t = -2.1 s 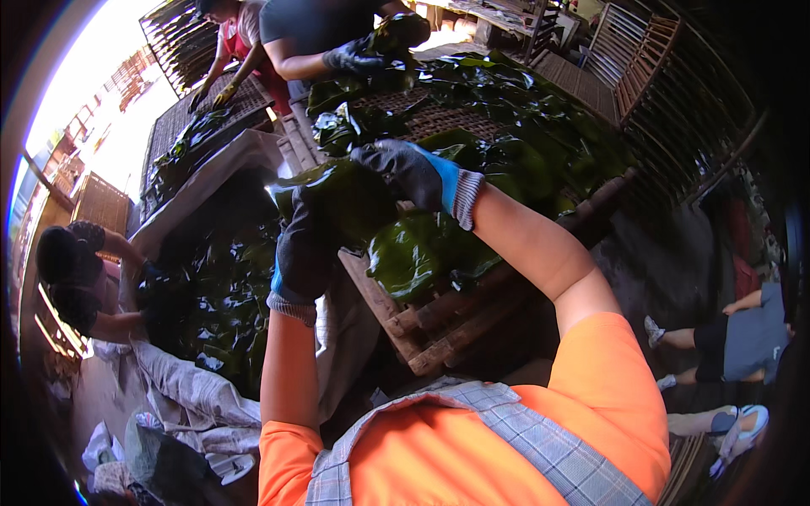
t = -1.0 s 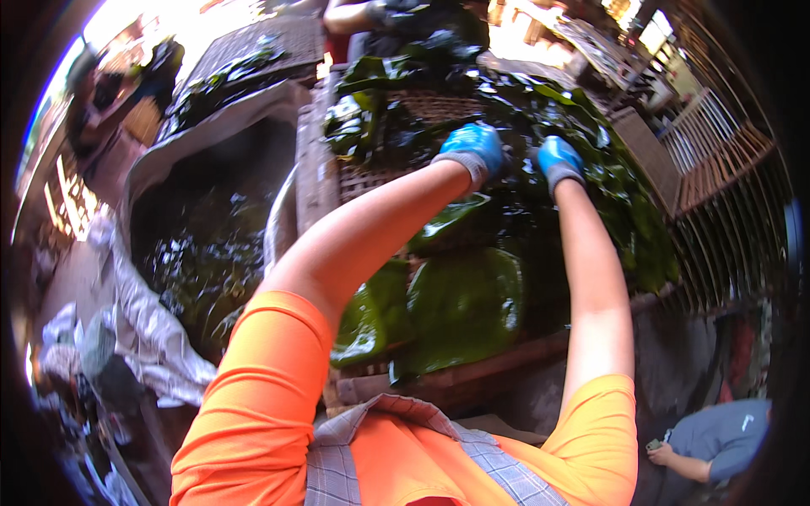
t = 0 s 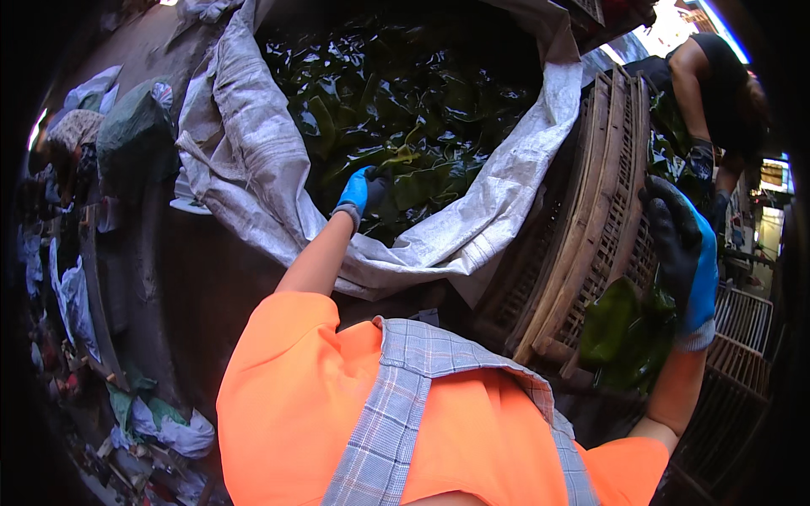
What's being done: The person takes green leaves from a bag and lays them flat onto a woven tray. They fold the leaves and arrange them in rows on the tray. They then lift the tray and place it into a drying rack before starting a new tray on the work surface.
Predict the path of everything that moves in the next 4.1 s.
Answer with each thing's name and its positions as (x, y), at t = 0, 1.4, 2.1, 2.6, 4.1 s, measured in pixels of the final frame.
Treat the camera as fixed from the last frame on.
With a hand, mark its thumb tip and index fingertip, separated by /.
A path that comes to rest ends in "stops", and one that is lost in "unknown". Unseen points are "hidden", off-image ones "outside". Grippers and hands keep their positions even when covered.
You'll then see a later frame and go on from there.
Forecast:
wet green leaf: (405, 190) (643, 237) (633, 241) (637, 261) (645, 269)
wet green leaf: hidden hidden hidden (406, 194) (442, 151)
left hand: (380, 170)/(388, 169) (504, 224)/(505, 205) (430, 209)/(431, 195) (346, 183)/(349, 179) (425, 183)/(434, 164)
right hand: (655, 208)/(653, 183) (656, 239)/(655, 220) (647, 248)/(648, 229) (645, 278)/(644, 262) (474, 147)/(480, 120)

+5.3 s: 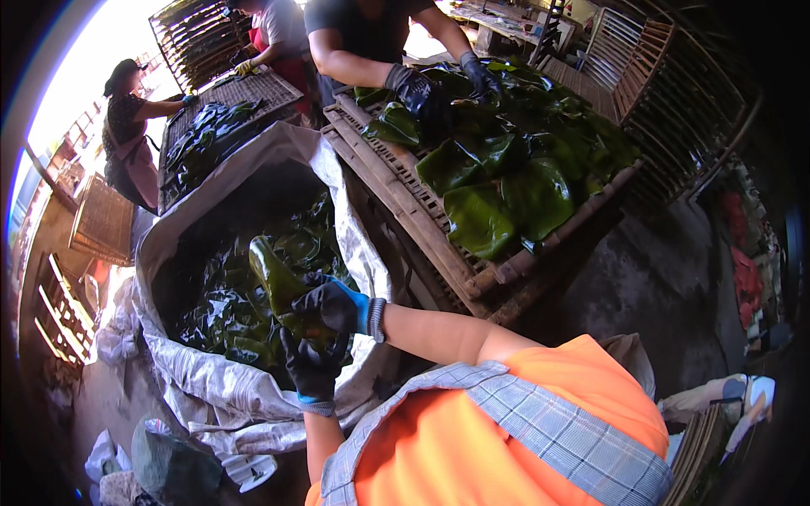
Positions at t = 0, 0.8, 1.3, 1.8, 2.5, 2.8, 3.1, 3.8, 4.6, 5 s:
wet green leaf: (281, 285) (313, 338) (294, 328) (297, 332) (332, 368) (317, 377) (315, 357) (311, 334) (317, 360) (311, 336)
wet green leaf: hidden hidden hidden hidden (404, 100) (421, 89) (438, 94) (501, 77) hidden hidden
left hand: (321, 335)/(303, 316) (305, 355)/(286, 337) (310, 347)/(287, 335) (312, 343)/(292, 335) (339, 389)/(330, 380) (339, 389)/(308, 392) (332, 372)/(307, 370) (329, 351)/(298, 346) (335, 371)/(310, 368) (331, 351)/(297, 350)
right hand: (297, 302)/(291, 288) (342, 305)/(337, 295) (538, 249)/(520, 224) (574, 223)/(561, 205) (423, 115)/(422, 113) (432, 81)/(425, 80) (440, 90)/(428, 86) (517, 70)/(506, 70) (434, 130)/(438, 139) (430, 135)/(430, 143)

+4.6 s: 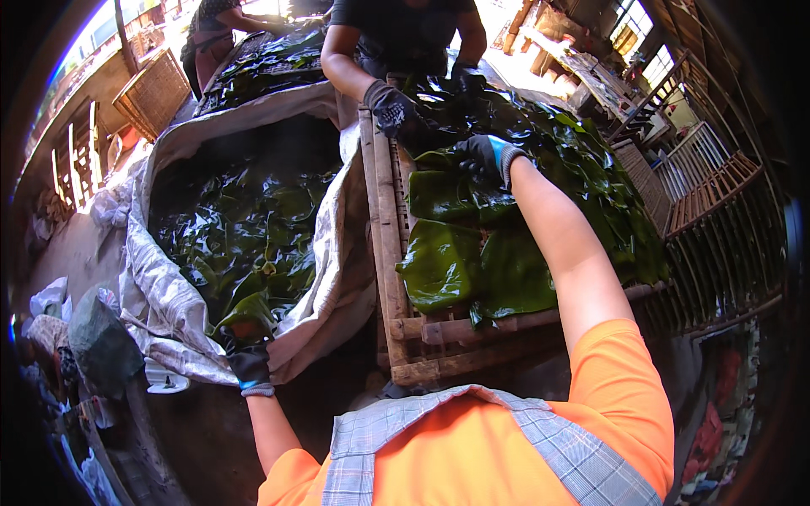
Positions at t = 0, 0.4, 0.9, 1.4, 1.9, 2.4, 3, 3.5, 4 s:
woven bamboo tray: (519, 183) (519, 183) (519, 183) (519, 183) (543, 204) (519, 216) (549, 207) (590, 168) (599, 175)
wet green leaf: (247, 316) (249, 293) (248, 288) hidden hidden hidden hidden hidden hidden
left hand: (254, 334)/(236, 320) (258, 315)/(228, 299) (257, 306)/(234, 292) (318, 284)/(335, 278) (372, 312)/(372, 288) (416, 310)/(397, 280) (444, 313)/(420, 285) (485, 284)/(473, 254) (413, 275)/(391, 255)
right hand: (452, 150)/(451, 160) (446, 153)/(443, 161) (489, 127)/(496, 138) (623, 263)/(624, 250) (633, 300)/(624, 293) (630, 319)/(623, 307) (632, 327)/(619, 316) (668, 281)/(657, 268) (658, 277)/(662, 267)

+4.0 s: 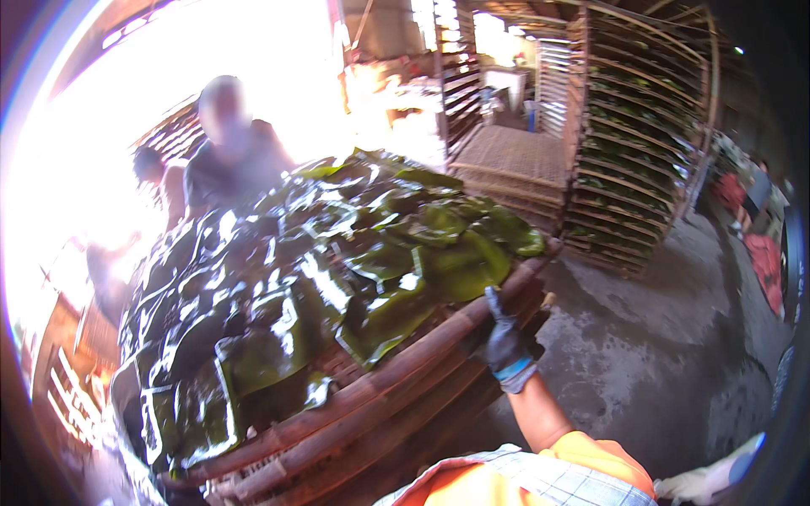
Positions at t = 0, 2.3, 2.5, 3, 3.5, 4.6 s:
woven bamboo tray: (323, 272) outside (331, 12) (427, 9) (481, 23) (479, 14)
right hand: (488, 315)/(493, 292) (573, 19)/(538, 3) (576, 3)/(553, 16) (577, 10)/(565, 0) (624, 57)/(642, 58) (547, 20)/(547, 3)

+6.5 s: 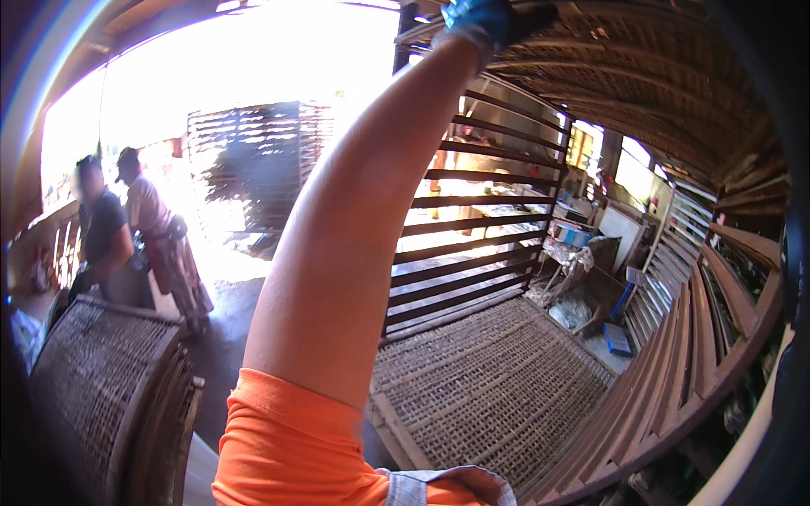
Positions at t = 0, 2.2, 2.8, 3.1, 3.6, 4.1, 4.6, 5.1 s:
left hand: (533, 7)/outside (323, 358)/(308, 330) unknown

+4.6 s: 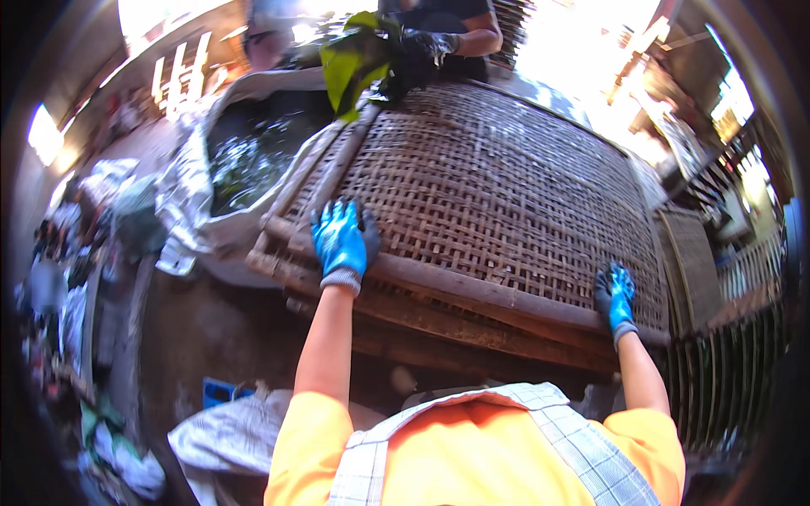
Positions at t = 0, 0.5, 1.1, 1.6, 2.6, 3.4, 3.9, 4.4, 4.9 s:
wet green leaf: hidden hidden hidden hidden hidden (572, 141) (525, 145) (521, 179) (597, 257)
left hand: (364, 212)/(353, 198) (370, 217)/(351, 201) (431, 201)/(406, 198) (432, 203)/(406, 196) (412, 204)/(404, 193) (411, 206)/(399, 204) (440, 210)/(418, 195) (501, 161)/(500, 143) (544, 205)/(551, 200)
right hand: (606, 275)/(611, 263) (611, 289)/(615, 271) (646, 284)/(647, 268) (634, 278)/(635, 265) (634, 274)/(635, 251) (627, 267)/(632, 252) (518, 99)/(526, 94) (509, 126)/(504, 126) (625, 214)/(630, 204)

